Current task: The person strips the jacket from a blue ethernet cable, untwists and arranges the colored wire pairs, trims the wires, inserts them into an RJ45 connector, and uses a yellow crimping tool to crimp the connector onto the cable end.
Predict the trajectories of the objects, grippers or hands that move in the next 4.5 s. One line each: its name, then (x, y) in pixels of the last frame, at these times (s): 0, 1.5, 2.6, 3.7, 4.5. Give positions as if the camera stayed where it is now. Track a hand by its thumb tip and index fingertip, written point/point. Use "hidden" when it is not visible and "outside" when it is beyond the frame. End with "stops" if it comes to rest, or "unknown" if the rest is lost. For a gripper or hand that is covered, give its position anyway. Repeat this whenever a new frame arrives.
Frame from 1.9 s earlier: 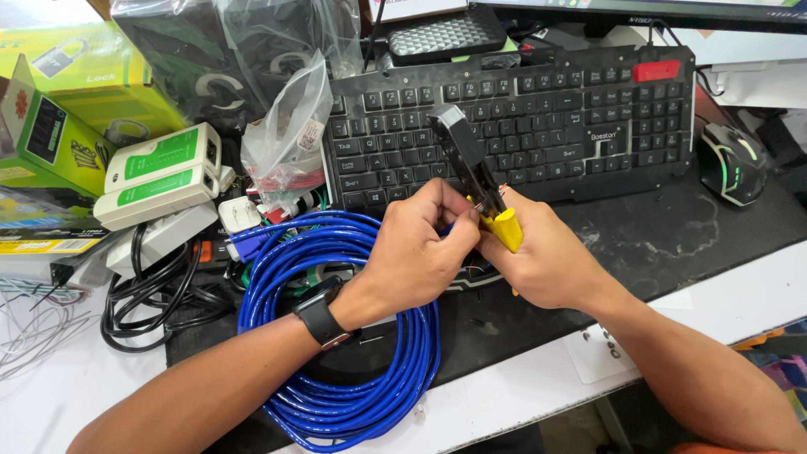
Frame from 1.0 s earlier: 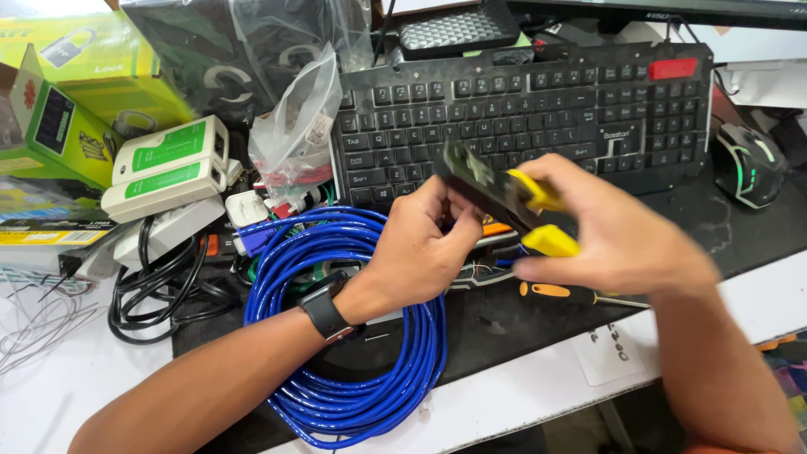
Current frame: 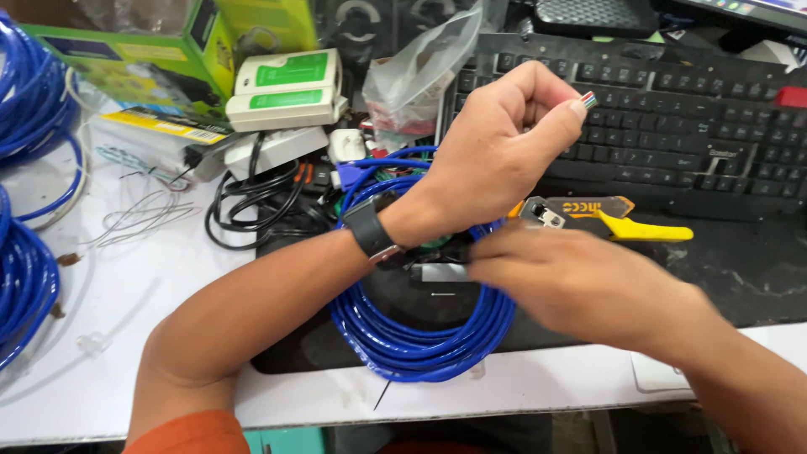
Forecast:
left hand: (585, 108)/(580, 115) (567, 109)/(559, 122) (555, 108)/(546, 119) (572, 97)/(565, 107) (575, 95)/(568, 108)
right hand: (519, 299)/(485, 276) (392, 291)/(377, 259) (392, 302)/(392, 288) (411, 307)/(398, 293) (408, 323)/(407, 317)

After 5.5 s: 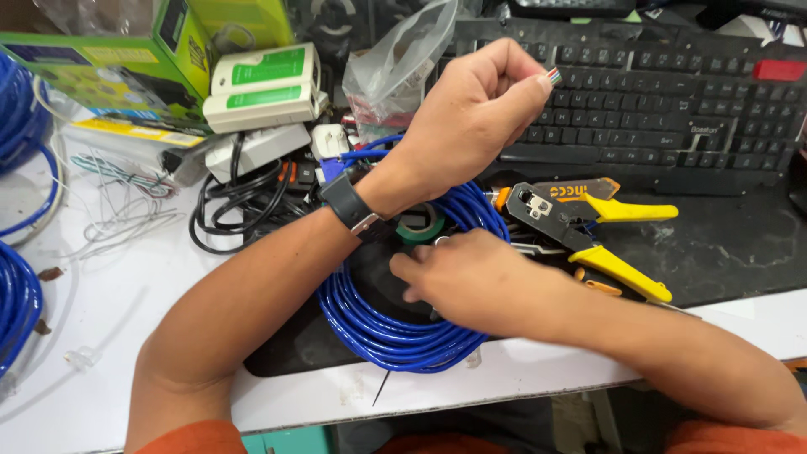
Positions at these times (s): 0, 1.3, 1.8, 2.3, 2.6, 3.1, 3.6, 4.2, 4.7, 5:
coiled blue ethernet cable: (414, 262) (410, 261) (404, 268) (392, 264) (391, 267) stops
clear RJ45 connector: hidden hidden (545, 289) (655, 205) (658, 204) (665, 201) (626, 177) (643, 186) hidden hidden
left hand: (549, 80)/(543, 94) (545, 90)/(535, 106) (576, 86)/(559, 102) (607, 186)/(584, 188) (590, 198)/(577, 199) (588, 200)/(575, 201) (586, 205)/(574, 204) (592, 205)/(582, 198) (591, 205)/(578, 200) (577, 193)/(586, 192)
right hand: (411, 296)/(418, 275) (501, 352)/(451, 362) (562, 286)/(536, 273) (667, 217)/(648, 204) (662, 203)/(657, 197) (678, 186)/(671, 181) (624, 187)/(607, 152) (623, 197)/(607, 186) (595, 187)/(602, 194) (600, 180)/(598, 200)

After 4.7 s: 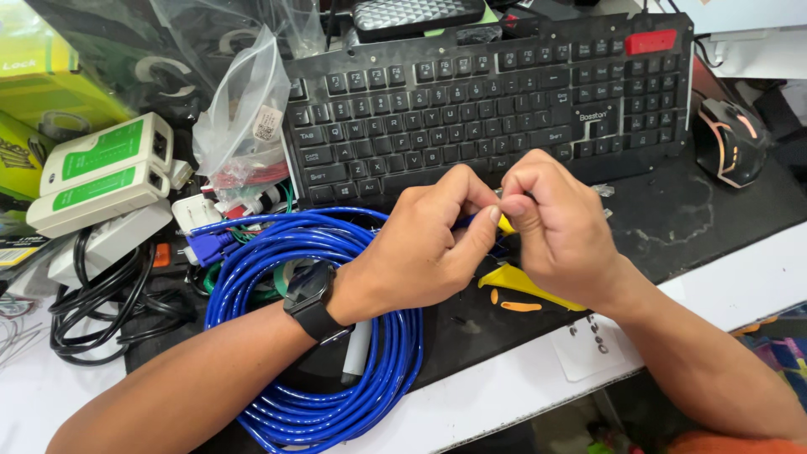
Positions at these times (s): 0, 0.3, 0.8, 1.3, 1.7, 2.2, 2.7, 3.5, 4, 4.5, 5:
yellow-handled crimping tool: (499, 274) (499, 274) (499, 274) (499, 274) (499, 274) (499, 274) (499, 274) (499, 274) (504, 253) (567, 135) (507, 174)
clear RJ45 connector: hidden hidden hidden (567, 157) (546, 173) (538, 178) (540, 194) hidden hidden (600, 221) (600, 221)
left hand: (500, 215)/(488, 212) (485, 205)/(496, 201) (495, 219)/(481, 214) (489, 210)/(479, 210) (492, 210)/(484, 207) (492, 213)/(483, 210) (488, 210)/(479, 210) (482, 205)/(474, 205) (476, 202)/(469, 201) (484, 204)/(476, 204) (489, 203)/(480, 207)
right hand: (503, 194)/(513, 199) (508, 185)/(513, 204) (505, 192)/(505, 213) (561, 173)/(556, 146) (543, 184)/(520, 173) (539, 182)/(524, 170) (540, 208)/(531, 184) (527, 333)/(514, 205) (542, 296)/(523, 202) (621, 195)/(557, 172) (567, 246)/(500, 206)

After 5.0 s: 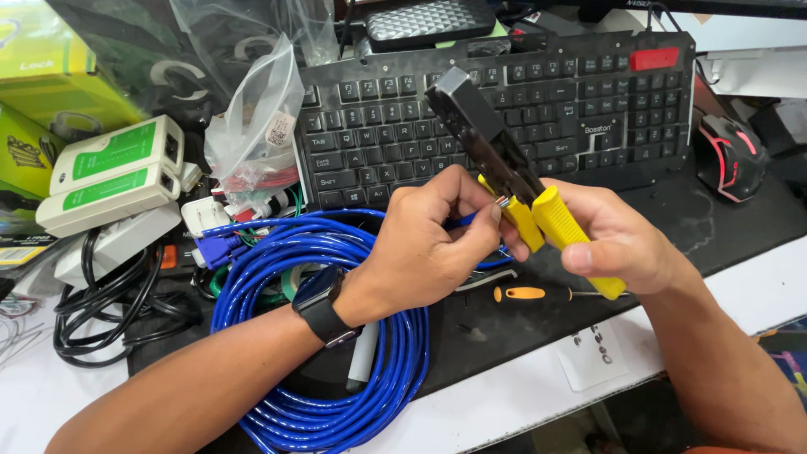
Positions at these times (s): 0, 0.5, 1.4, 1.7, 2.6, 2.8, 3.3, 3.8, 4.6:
yellow-handled crimping tool: (520, 183) (508, 180) (502, 176) (505, 176) (506, 172) (520, 158) (515, 244) (504, 278) (504, 278)
left hand: (495, 212)/(485, 215) (493, 204)/(483, 206) (494, 200)/(483, 202) (492, 198)/(482, 198) (492, 205)/(478, 206) (493, 207)/(484, 210) (494, 217)/(480, 222) stops
right hand: (572, 256)/(504, 215) (553, 246)/(507, 212) (544, 241)/(511, 208) (524, 238)/(507, 223) (507, 224)/(509, 202) (529, 225)/(529, 156) (549, 286)/(535, 189) (584, 196)/(572, 184) (595, 245)/(604, 220)

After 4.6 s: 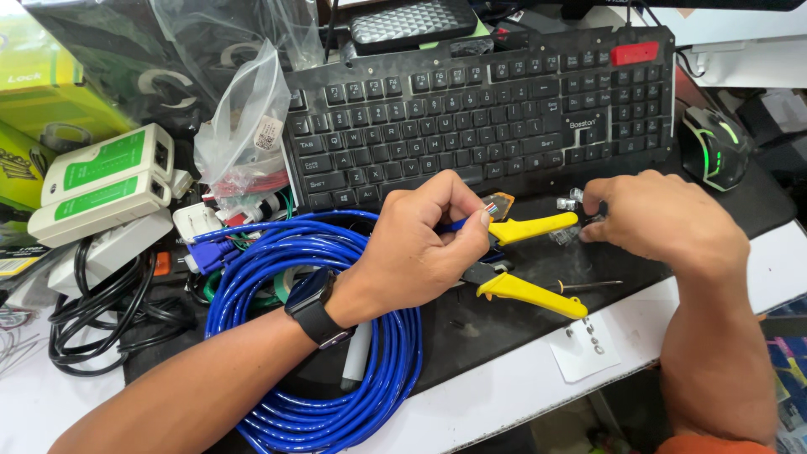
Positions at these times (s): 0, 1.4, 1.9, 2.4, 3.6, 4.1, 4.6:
clear RJ45 connector: (593, 219) (514, 203) (515, 198) (509, 203) (508, 221) stops
left hand: (489, 218)/(475, 222) (493, 222)/(479, 222) (494, 223)/(480, 225) (496, 222)/(481, 223) (494, 232)/(472, 198) (491, 236)/(471, 207) (493, 235)/(473, 207)
right hand: (587, 239)/(595, 214) (528, 205)/(517, 182) (532, 202)/(524, 177) (531, 205)/(519, 181) (528, 224)/(514, 206) (523, 227)/(510, 210) (520, 226)/(508, 208)

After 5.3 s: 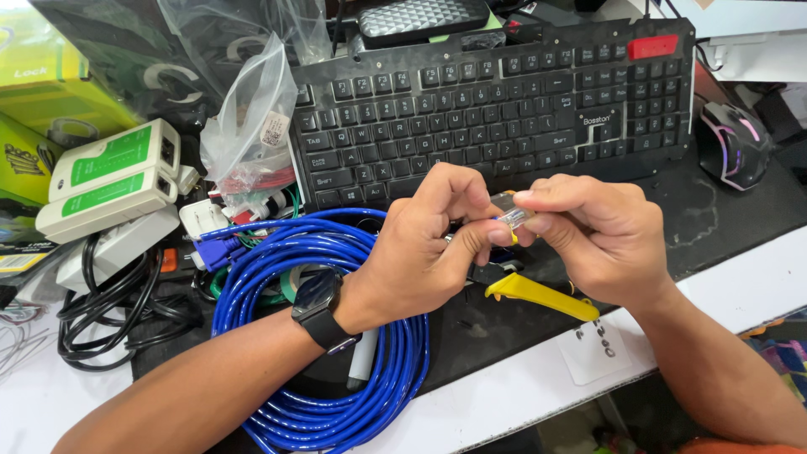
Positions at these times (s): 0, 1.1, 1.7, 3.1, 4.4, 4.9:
left hand: (495, 225)/(483, 202) (496, 227)/(491, 206) (517, 234)/(493, 197) (500, 230)/(515, 206) (499, 234)/(508, 217) (499, 226)/(508, 212)
right hand: (529, 219)/(520, 201) (530, 214)/(523, 199) (527, 214)/(526, 195) (537, 205)/(531, 190) (533, 211)/(530, 194) (529, 210)/(526, 192)

